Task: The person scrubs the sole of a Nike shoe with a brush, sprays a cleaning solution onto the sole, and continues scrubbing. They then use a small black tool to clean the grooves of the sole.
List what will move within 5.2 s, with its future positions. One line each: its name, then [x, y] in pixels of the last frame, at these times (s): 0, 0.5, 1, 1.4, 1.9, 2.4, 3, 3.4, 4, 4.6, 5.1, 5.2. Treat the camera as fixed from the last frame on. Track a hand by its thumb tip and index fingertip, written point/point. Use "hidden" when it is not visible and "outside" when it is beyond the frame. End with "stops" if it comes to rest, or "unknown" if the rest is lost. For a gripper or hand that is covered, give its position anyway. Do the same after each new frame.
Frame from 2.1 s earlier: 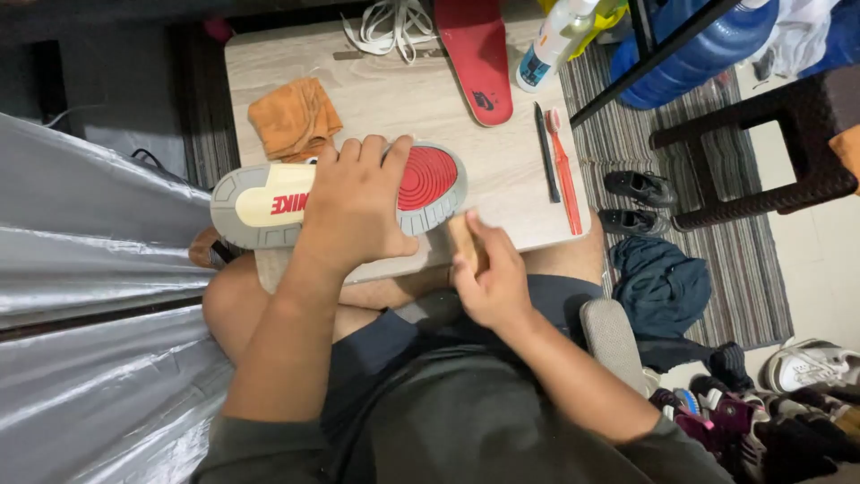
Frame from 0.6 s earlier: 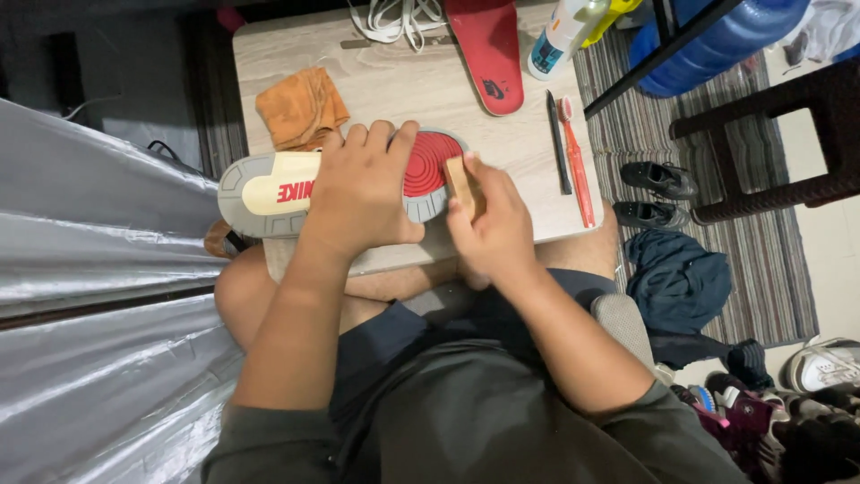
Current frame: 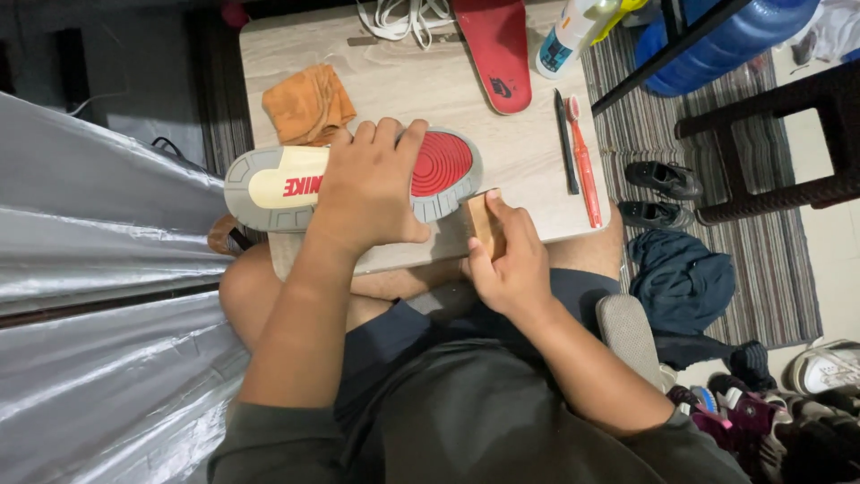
wooden scrub brush: [484, 225] [471, 187] [471, 208] [467, 163] [468, 214] [470, 207] [458, 157] [486, 235] [531, 212] stops
left hand: [428, 233]/[420, 121] [432, 232]/[419, 120] [435, 230]/[418, 117] [439, 228]/[414, 117] [442, 230]/[415, 119] [440, 233]/[416, 123] [434, 233]/[414, 127] [432, 236]/[412, 126] [424, 230]/[400, 107] [435, 236]/[420, 118] [444, 233]/[430, 119] [440, 232]/[433, 119]
right hand: [469, 241]/[485, 195] [459, 204]/[480, 160] [457, 224]/[478, 180] [453, 178]/[476, 134] [455, 229]/[474, 181] [455, 223]/[477, 177] [450, 172]/[469, 125] [470, 258]/[505, 196] [427, 236]/[469, 185] [449, 219]/[492, 180] [516, 239]/[551, 188] [531, 234]/[552, 185]

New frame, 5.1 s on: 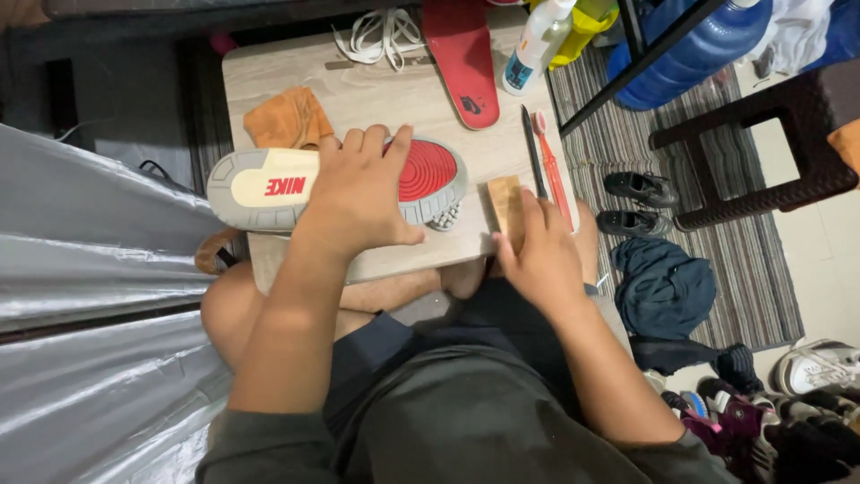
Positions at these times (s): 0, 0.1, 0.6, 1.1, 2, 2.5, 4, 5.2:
wooden scrub brush: [507, 211] [507, 212] [452, 164] [467, 219] [461, 219] [454, 216] [446, 163] [465, 222]
left hand: [422, 237]/[404, 130] [419, 237]/[407, 129] [424, 235]/[403, 134] [434, 234]/[411, 135] [435, 226]/[408, 129] [443, 224]/[403, 126] [436, 228]/[406, 125] [439, 221]/[408, 123]
right hand: [495, 241]/[524, 191] [509, 236]/[525, 187] [443, 189]/[456, 136] [459, 247]/[472, 194] [447, 234]/[462, 189] [441, 233]/[455, 185] [435, 187]/[447, 134] [451, 242]/[461, 193]

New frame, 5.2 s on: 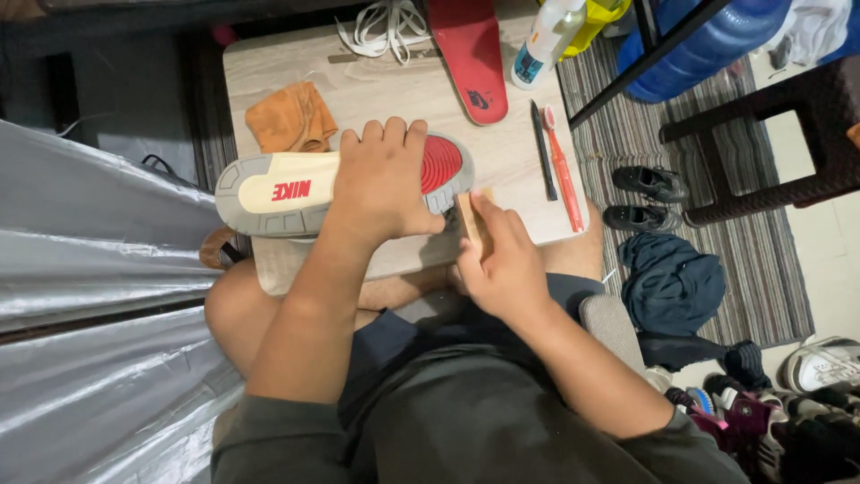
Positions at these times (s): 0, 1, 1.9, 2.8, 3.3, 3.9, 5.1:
wooden scrub brush: [474, 225] [489, 225] [480, 224] [469, 204] [468, 213] [461, 167] [463, 194]
right hand: [460, 245]/[470, 195] [476, 242]/[491, 192] [468, 245]/[479, 193] [456, 226]/[466, 174] [456, 233]/[469, 187] [450, 188]/[461, 141] [449, 218]/[462, 167]

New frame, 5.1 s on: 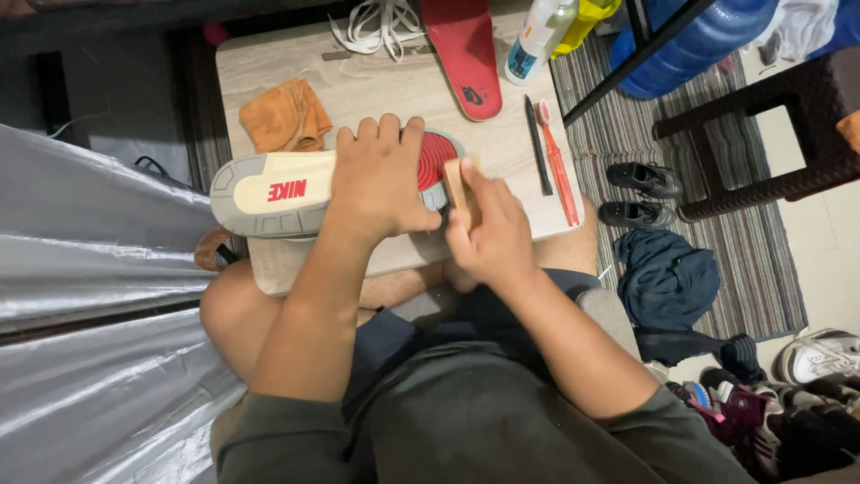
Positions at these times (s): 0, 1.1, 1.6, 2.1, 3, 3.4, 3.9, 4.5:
wooden scrub brush: [461, 191] [455, 187] [461, 204] [458, 189] [451, 153] [467, 216] [486, 220] [482, 217]
left hand: [443, 218]/[412, 120] [434, 218]/[416, 124] [449, 224]/[415, 125] [437, 222]/[414, 126] [438, 214]/[416, 123] [441, 224]/[417, 123] [445, 233]/[413, 112] [425, 230]/[401, 124]
right hand: [447, 215]/[460, 163] [443, 214]/[454, 162] [453, 227]/[467, 183] [444, 222]/[460, 165] [439, 178]/[453, 121] [456, 248]/[467, 192] [472, 247]/[493, 198] [465, 242]/[492, 190]

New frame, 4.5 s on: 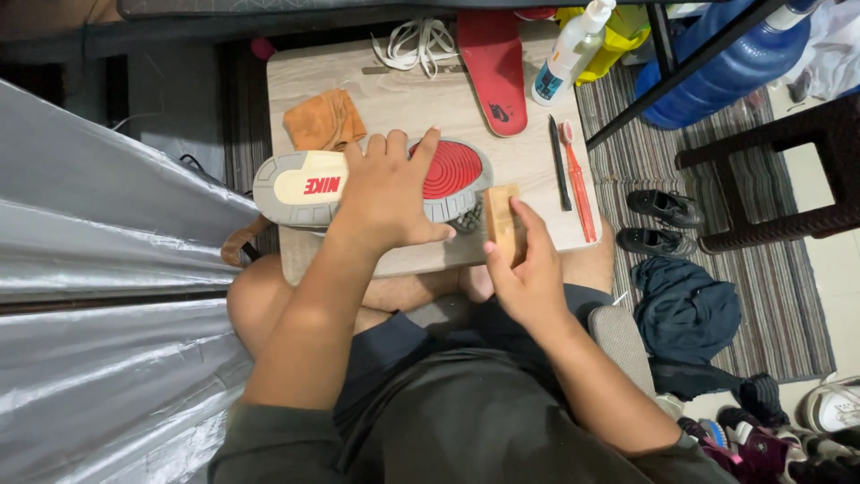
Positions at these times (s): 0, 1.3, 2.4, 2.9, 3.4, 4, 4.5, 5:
wooden scrub brush: [503, 223] [508, 234] [496, 215] [490, 212] [491, 219] [485, 228] [482, 178] [488, 230]
right hand: [484, 246]/[514, 197] [489, 261]/[511, 215] [479, 237]/[499, 196] [474, 235]/[495, 194] [472, 241]/[493, 199] [465, 253]/[484, 209] [465, 199]/[485, 156] [468, 254]/[491, 210]

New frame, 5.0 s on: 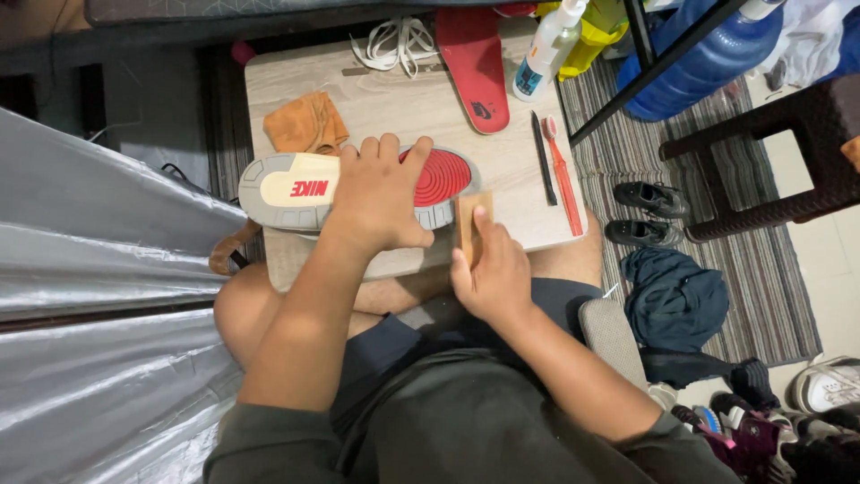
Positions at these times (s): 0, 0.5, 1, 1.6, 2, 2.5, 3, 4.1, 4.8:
wooden scrub brush: [474, 229] [469, 172] [485, 241] [470, 167] [484, 242] [474, 170] [481, 251] [478, 241] [479, 234]
right hand: [456, 253]/[476, 208] [453, 193]/[472, 149] [469, 269]/[489, 223] [456, 188]/[470, 147] [471, 270]/[489, 223] [459, 189]/[476, 147] [460, 278]/[480, 232] [458, 268]/[476, 221] [460, 258]/[478, 214]

